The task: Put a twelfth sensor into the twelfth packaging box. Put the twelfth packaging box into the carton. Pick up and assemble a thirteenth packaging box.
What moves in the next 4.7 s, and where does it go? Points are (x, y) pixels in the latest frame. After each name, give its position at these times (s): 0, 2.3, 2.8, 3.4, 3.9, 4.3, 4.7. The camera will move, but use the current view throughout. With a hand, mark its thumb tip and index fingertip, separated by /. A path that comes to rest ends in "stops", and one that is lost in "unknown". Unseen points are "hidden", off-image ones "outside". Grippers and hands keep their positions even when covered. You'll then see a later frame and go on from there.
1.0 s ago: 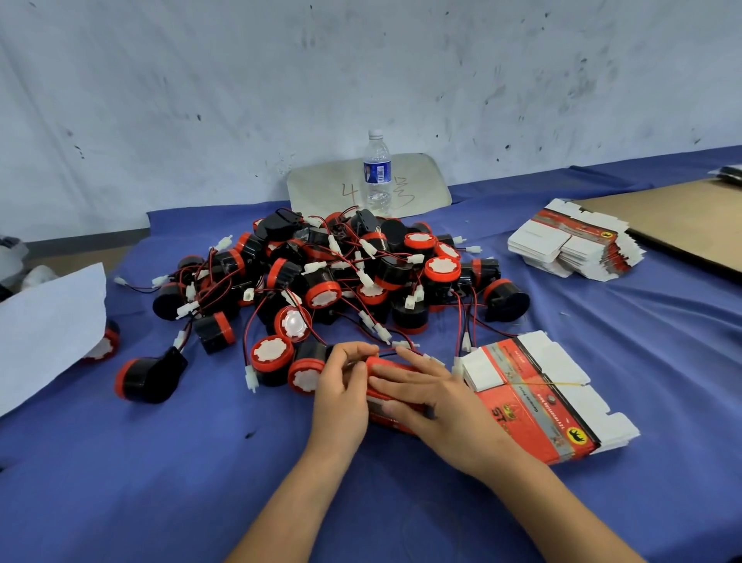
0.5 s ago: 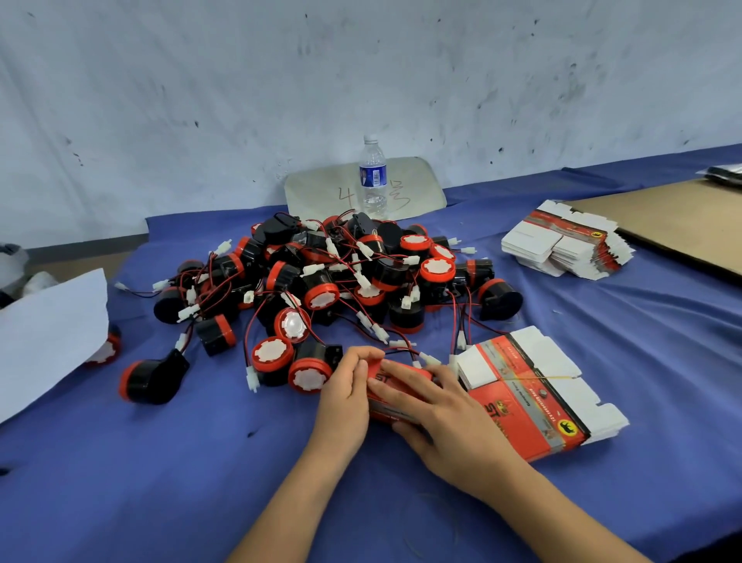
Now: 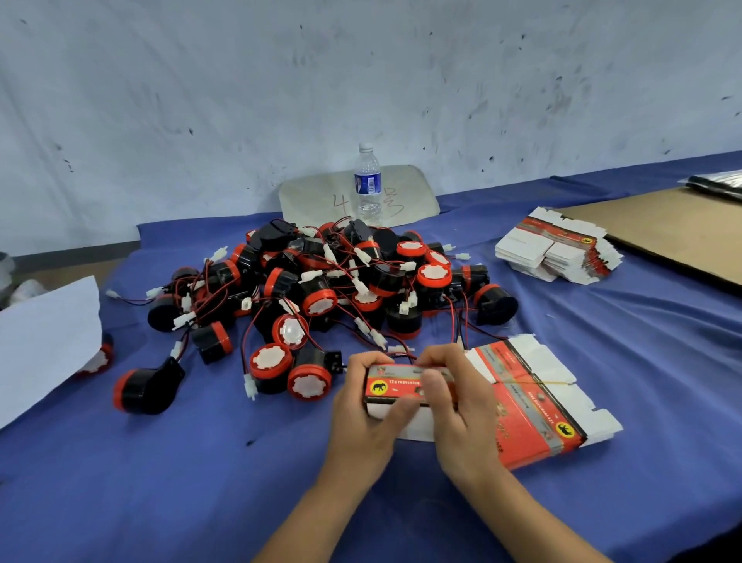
red and white packaging box: (533, 400) (533, 400) (515, 408) (523, 397) (550, 326) (542, 324) (560, 348)
left hand: (420, 395)/(393, 363) (351, 359)/(366, 366) (349, 360)/(370, 371) (377, 364)/(392, 381) (482, 467)/(497, 435) (491, 464)/(515, 431) (501, 455)/(492, 386)
right hand: (427, 361)/(416, 372) outside (548, 445)/(509, 366) (545, 421)/(549, 408) (536, 309)/(556, 328) (558, 284)/(559, 280) (554, 282)/(550, 294)

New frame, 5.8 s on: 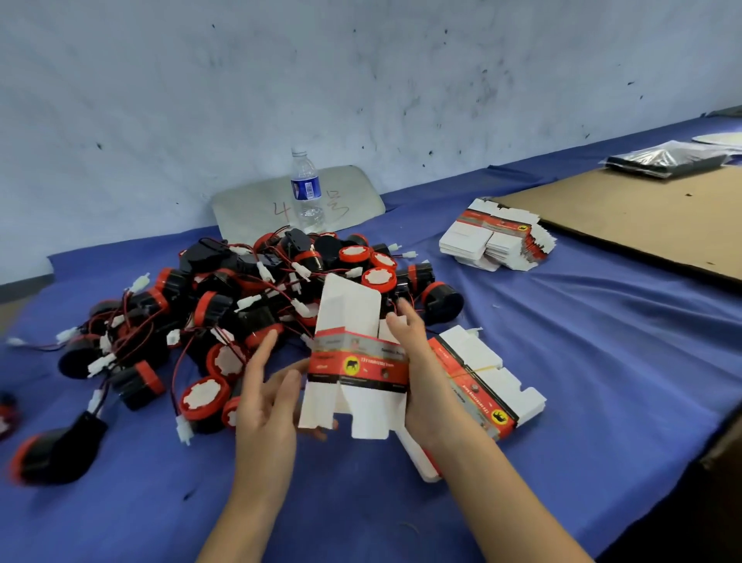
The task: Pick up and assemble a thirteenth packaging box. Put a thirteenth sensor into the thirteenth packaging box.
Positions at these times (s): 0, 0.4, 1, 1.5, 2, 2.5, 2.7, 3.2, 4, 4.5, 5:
red and white packaging box: (357, 366) (348, 388) (327, 393) (320, 412) (331, 420) (325, 425) (326, 425) (330, 431) (322, 367) (306, 412) (314, 432)
black and red wired sensor: (233, 412) (233, 412) (233, 412) (233, 412) (233, 412) hidden hidden hidden (247, 397) (194, 379) (254, 373)
left hand: (295, 365)/(275, 324) (357, 403)/(289, 317) (321, 395)/(290, 353) (285, 406)/(279, 358) (294, 385)/(316, 380) (272, 388)/(281, 380) (271, 389)/(275, 369) (274, 385)/(295, 344) (277, 401)/(222, 381) (213, 361)/(177, 365) (285, 378)/(218, 332)
right hand: (381, 311)/(384, 291) (364, 331)/(345, 331) (344, 340)/(329, 322) (336, 368)/(339, 326) (348, 346)/(326, 381) (325, 373)/(324, 374) (314, 398)/(312, 379) (320, 408)/(294, 371) (335, 420)/(272, 380) (287, 421)/(317, 433) (332, 378)/(328, 335)

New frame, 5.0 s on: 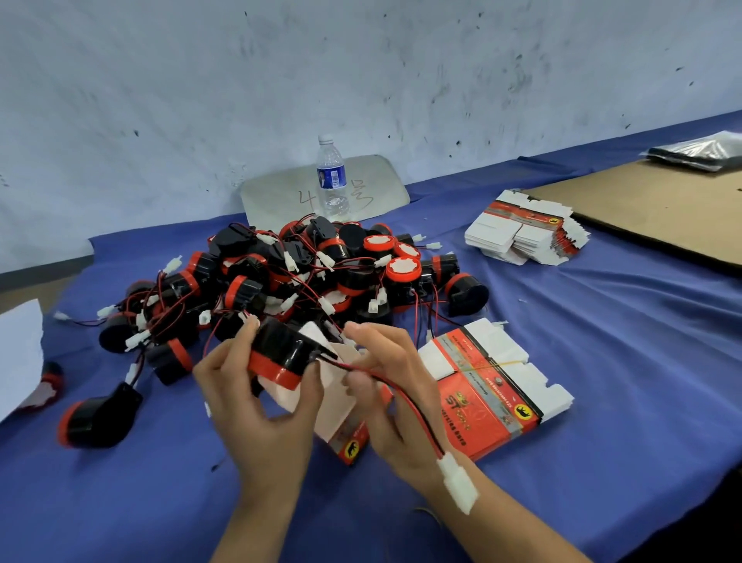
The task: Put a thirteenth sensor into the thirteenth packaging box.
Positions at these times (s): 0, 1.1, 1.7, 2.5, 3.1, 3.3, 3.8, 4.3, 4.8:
red and white packaging box: (339, 412) (298, 393) (333, 377) (337, 367) (333, 374) (335, 375) (336, 377) (339, 373) (339, 366)
black and red wired sensor: (281, 354) (356, 349) (356, 353) (338, 379) (332, 382) (336, 382) (338, 383) (340, 382) (334, 380)
left hand: (310, 359)/(248, 312) (245, 378)/(195, 366) (377, 393)/(300, 328) (344, 373)/(304, 332) (329, 373)/(298, 331) (326, 379)/(300, 334) (329, 380)/(302, 334) (332, 379)/(305, 334) (349, 372)/(282, 337)
right hand: (357, 361)/(354, 319) (330, 365)/(364, 328) (340, 361)/(360, 313) (327, 383)/(333, 363) (342, 359)/(340, 305) (362, 343)/(349, 316) (350, 352)/(341, 341) (360, 345)/(366, 347) (344, 361)/(349, 362)

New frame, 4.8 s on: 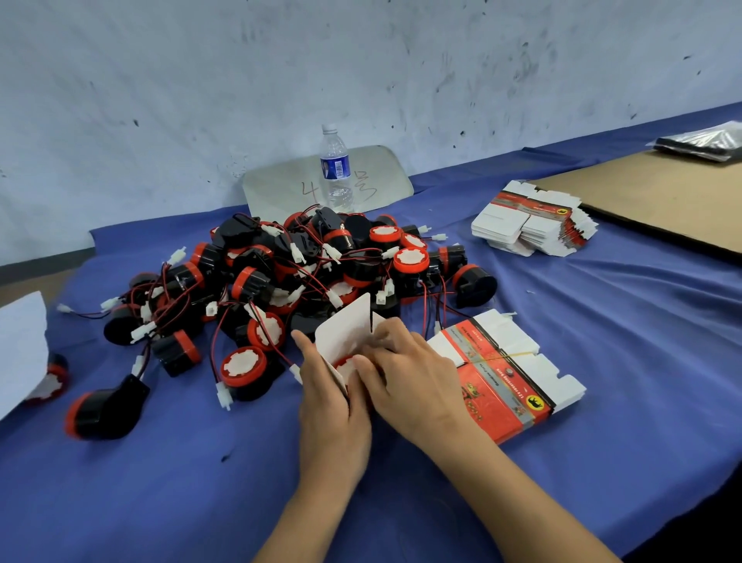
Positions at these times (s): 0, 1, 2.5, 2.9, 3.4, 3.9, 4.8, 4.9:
red and white packaging box: (350, 358) (349, 351) (364, 369) (372, 382) (358, 370) (362, 372) (372, 388) (375, 390)
left hand: (359, 363)/(293, 327) (356, 386)/(348, 338) (384, 393)/(378, 358) (404, 404)/(395, 357) (384, 391)/(348, 372) (381, 393)/(343, 336) (331, 364)/(353, 377) (329, 366)/(356, 379)
right hand: (354, 352)/(358, 354) (363, 357)/(342, 312) (360, 364)/(351, 330) (364, 342)/(364, 334) (358, 363)/(360, 358) (354, 379)/(355, 373) (338, 433)/(352, 353) (343, 412)/(365, 356)

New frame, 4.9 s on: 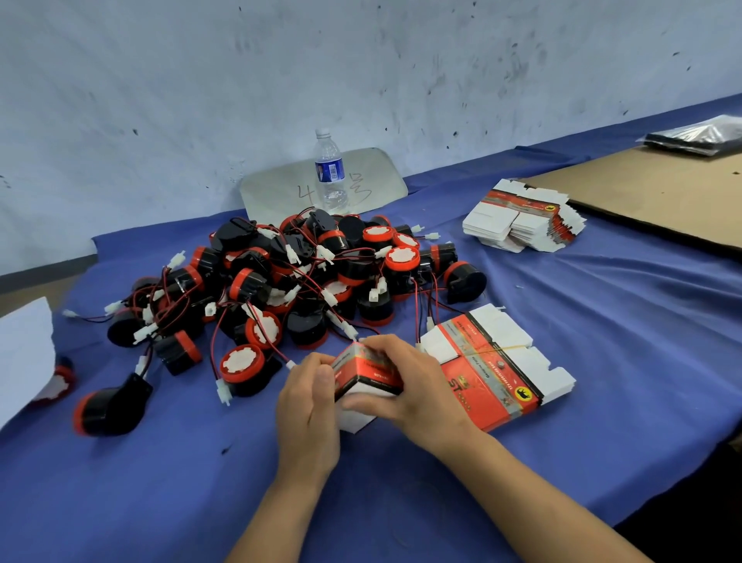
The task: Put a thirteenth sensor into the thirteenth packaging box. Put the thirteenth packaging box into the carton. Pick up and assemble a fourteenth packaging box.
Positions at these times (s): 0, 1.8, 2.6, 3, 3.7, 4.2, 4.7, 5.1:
red and white packaging box: (489, 368) (489, 368) (481, 360) (487, 279) (589, 326) (401, 339) (358, 342) (423, 323)
left hand: (320, 358)/(348, 372) (330, 346)/(353, 351) (464, 417)/(461, 373) (499, 443)/(506, 407) (520, 445)/(520, 410) (425, 359)/(429, 354) (396, 345)/(267, 314) (376, 334)/(356, 297)
right hand: (335, 403)/(356, 350) (562, 255)/(558, 241) (482, 341)/(514, 349) (516, 272)/(508, 281) (558, 242)/(555, 257) (387, 306)/(410, 288) (364, 322)/(349, 335) (439, 294)/(425, 285)

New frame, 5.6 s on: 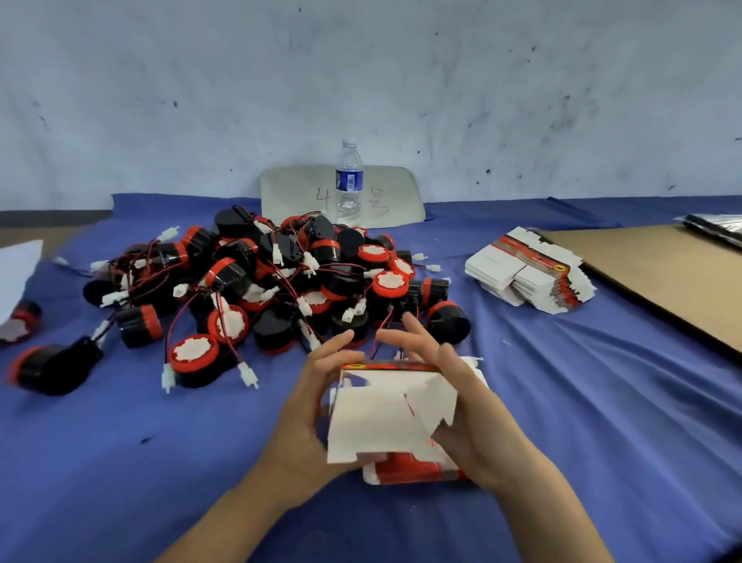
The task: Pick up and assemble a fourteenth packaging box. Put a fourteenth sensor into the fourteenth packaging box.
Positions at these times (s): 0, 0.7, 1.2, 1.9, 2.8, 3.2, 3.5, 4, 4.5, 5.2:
red and white packaging box: (388, 409) (362, 388) (338, 401) (374, 388) (375, 407) (396, 414) (387, 377) (437, 361) (440, 382) (440, 382)
black and red wired sensor: (197, 359) (197, 359) (197, 359) (197, 359) (197, 359) (197, 359) (197, 359) (202, 363) (289, 367) (334, 377)
left hand: (394, 437)/(369, 350) (346, 387)/(350, 366) (341, 385)/(342, 360) (362, 406)/(363, 353) (396, 453)/(347, 335) (405, 465)/(376, 345) (343, 382)/(310, 301) (218, 377)/(194, 358) (324, 375)/(274, 333) (364, 402)/(325, 361)
right hand: (389, 364)/(385, 316) (397, 377)/(386, 340) (366, 389)/(350, 337) (398, 360)/(376, 328) (379, 397)/(351, 341) (403, 465)/(384, 338) (397, 428)/(407, 298) (432, 406)/(404, 371) (401, 362)/(406, 310) (348, 435)/(364, 342)

